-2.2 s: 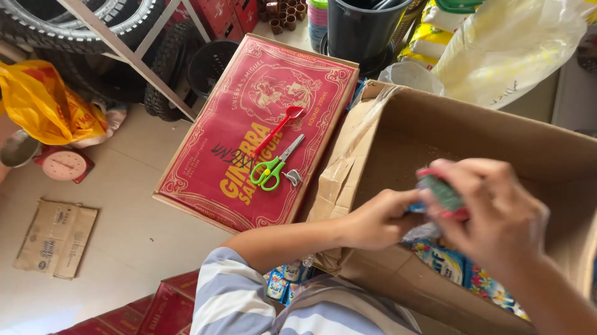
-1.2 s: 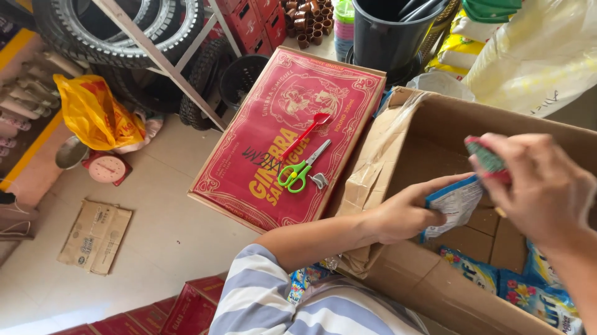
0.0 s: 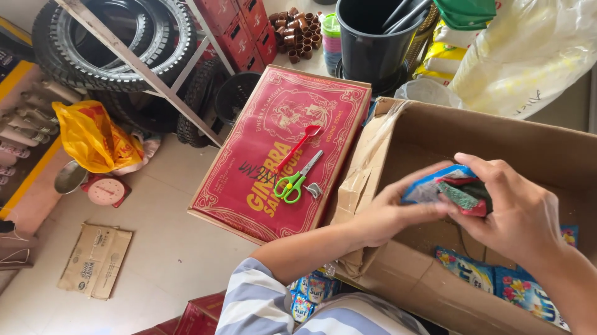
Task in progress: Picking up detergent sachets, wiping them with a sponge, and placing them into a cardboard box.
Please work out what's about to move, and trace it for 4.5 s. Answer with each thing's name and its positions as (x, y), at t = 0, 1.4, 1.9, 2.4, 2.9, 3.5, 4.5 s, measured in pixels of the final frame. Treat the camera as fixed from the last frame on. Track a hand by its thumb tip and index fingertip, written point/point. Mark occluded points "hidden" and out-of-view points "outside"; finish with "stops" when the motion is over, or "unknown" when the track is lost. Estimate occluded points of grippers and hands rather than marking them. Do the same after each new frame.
multicolored cleaning cloth: (465, 197) (438, 208) (444, 207) (491, 171) (483, 189) (422, 224) (483, 183)
blue Surf detergent sachet: (431, 185) (423, 222) (425, 223) (455, 208) (443, 201) (457, 182) (445, 208)
left hand: (445, 211)/(453, 167) (439, 231)/(442, 226) (440, 230)/(442, 227) (437, 224)/(459, 199) (431, 217)/(446, 190) (405, 229)/(420, 228) (432, 219)/(453, 191)
right hand: (444, 200)/(461, 156) (435, 203)/(431, 180) (430, 206)/(434, 179) (492, 161)/(494, 142) (478, 188)/(482, 157) (421, 218)/(413, 195) (463, 177)/(473, 155)

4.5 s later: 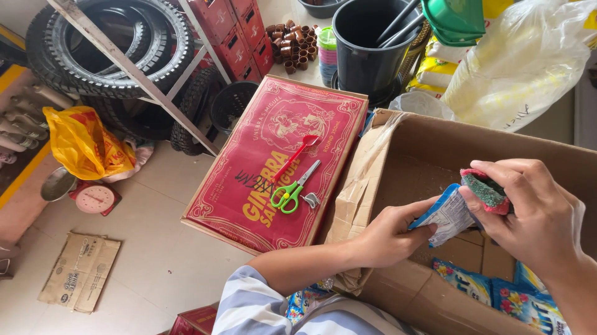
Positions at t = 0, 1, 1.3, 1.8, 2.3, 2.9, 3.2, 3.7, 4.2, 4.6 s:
multicolored cleaning cloth: (485, 191) (499, 175) (451, 236) (431, 244) (418, 253) (523, 168) (492, 221) (446, 244) (478, 200) (453, 217)
blue Surf detergent sachet: (447, 215) (442, 208) (432, 197) (481, 196) (449, 202) (445, 207) (438, 207) (420, 226) (433, 220) (425, 224)
left hand: (434, 226)/(455, 199) (426, 236)/(451, 209) (425, 233)/(447, 201) (416, 250)/(445, 256) (427, 250)/(436, 243) (441, 236)/(454, 181) (448, 248)/(455, 182) (442, 251)/(455, 198) (424, 230)/(453, 195) (434, 230)/(453, 190)
right hand: (466, 184)/(475, 163) (477, 170)/(498, 154) (426, 230)/(433, 209) (441, 242)/(421, 209) (430, 240)/(410, 220) (504, 153)/(518, 136) (476, 182)/(457, 166) (439, 246)/(427, 225) (461, 200)/(468, 169) (452, 203)/(448, 182)

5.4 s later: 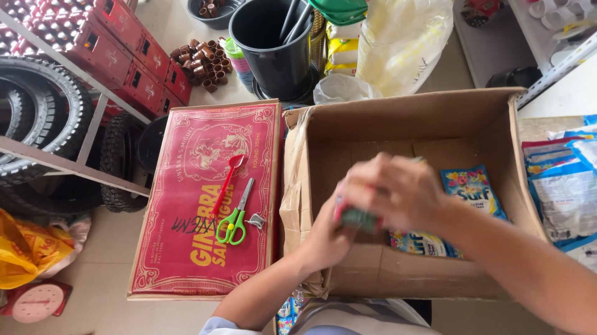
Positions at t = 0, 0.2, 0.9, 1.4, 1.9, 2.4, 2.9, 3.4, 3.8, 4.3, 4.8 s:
multicolored cleaning cloth: (357, 218) (388, 152) (374, 170) (400, 153) (414, 177) (392, 195) (366, 231) (369, 227) (364, 232) (344, 240) (367, 209)
blue Surf detergent sachet: (353, 191) (352, 187) (362, 197) (359, 185) (345, 174) (360, 189) (392, 182) (389, 181) (363, 174) (361, 173) (349, 175)
left hand: (354, 200)/(357, 155) (354, 196)/(351, 152) (360, 208)/(358, 174) (361, 197)/(361, 160) (346, 183)/(349, 150) (368, 212)/(361, 172) (369, 222)/(381, 196) (370, 227)/(380, 192) (363, 207)/(364, 160) (337, 177)/(364, 154) (332, 170)/(348, 146)
right hand: (352, 207)/(345, 189) (373, 151)/(374, 128) (360, 164)/(364, 140) (383, 146)/(388, 126) (383, 157)/(372, 120) (391, 200)/(370, 162) (368, 231)/(346, 198) (359, 231)/(348, 200) (363, 241)/(346, 202) (345, 226)/(329, 217) (346, 203)/(352, 179)

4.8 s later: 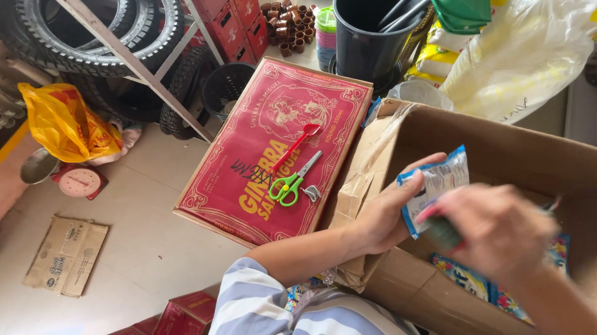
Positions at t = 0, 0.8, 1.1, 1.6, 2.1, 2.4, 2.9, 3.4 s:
multicolored cleaning cloth: (442, 229) (491, 184) (508, 219) (450, 270) (529, 226) (501, 209) (513, 190) (550, 175)
blue Surf detergent sachet: (435, 187) (448, 199) (444, 205) (462, 216) (459, 212) (445, 216) (459, 222) (451, 214)
left hand: (421, 176)/(444, 158) (422, 181)/(458, 171) (417, 200)/(455, 181) (453, 253)/(475, 201) (425, 234)/(472, 196) (441, 232)/(467, 206) (422, 242)/(474, 208) (444, 221)/(461, 182)
right hand: (421, 213)/(438, 193) (472, 178)/(493, 150) (485, 193)/(486, 143) (434, 261)/(433, 237) (512, 210)/(540, 193) (476, 199)/(488, 171) (489, 185)/(502, 166) (520, 164)/(534, 147)

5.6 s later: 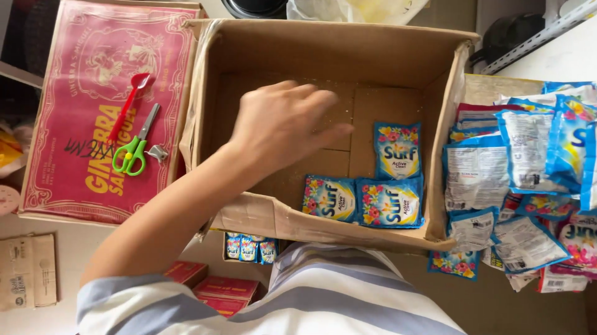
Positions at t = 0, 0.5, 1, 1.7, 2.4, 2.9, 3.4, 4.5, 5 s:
multicolored cleaning cloth: hidden hidden (501, 163) (254, 139) (266, 69) (302, 59) (312, 57) (261, 101) (273, 66)
blue Surf detergent sachet: (398, 151) (398, 155) (347, 103) (314, 108) (278, 112) (275, 100) (258, 83) (274, 126) (281, 113)
left hand: (347, 125)/(322, 114) (395, 156)/(396, 132) (352, 112)/(344, 89) (279, 146)/(287, 106) (274, 132)/(278, 94) (269, 127)/(275, 84) (256, 114)/(256, 70) (281, 135)/(284, 99) (281, 135)/(287, 88)

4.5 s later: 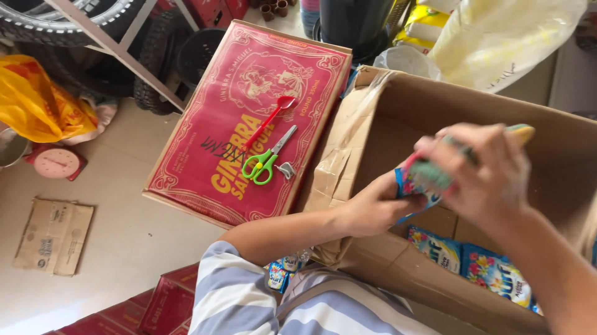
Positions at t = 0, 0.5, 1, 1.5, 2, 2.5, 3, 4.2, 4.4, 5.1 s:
multicolored cleaning cloth: (437, 170) (468, 145) (476, 147) (433, 194) (422, 195) (480, 179) (414, 209) (495, 148) (413, 210) (439, 201)
blue Surf detergent sachet: (416, 189) (431, 180) (423, 170) (410, 189) (416, 184) (422, 178) (429, 174) (421, 170) (441, 164) (464, 156)
left hand: (427, 201)/(435, 167) (428, 201)/(446, 159) (421, 193)/(433, 136) (424, 208)/(443, 150) (423, 202)/(436, 172) (425, 210)/(436, 136) (416, 210)/(430, 198) (423, 178)/(435, 137) (401, 205)/(430, 167) (433, 215)/(443, 156)
right hand: (420, 168)/(428, 137) (443, 148)/(456, 119) (446, 146)/(459, 120) (441, 180)/(430, 156) (425, 181)/(424, 152) (468, 147)/(467, 124) (413, 209)/(401, 176) (462, 145)/(475, 124) (421, 185)/(408, 163) (418, 206)/(419, 171)

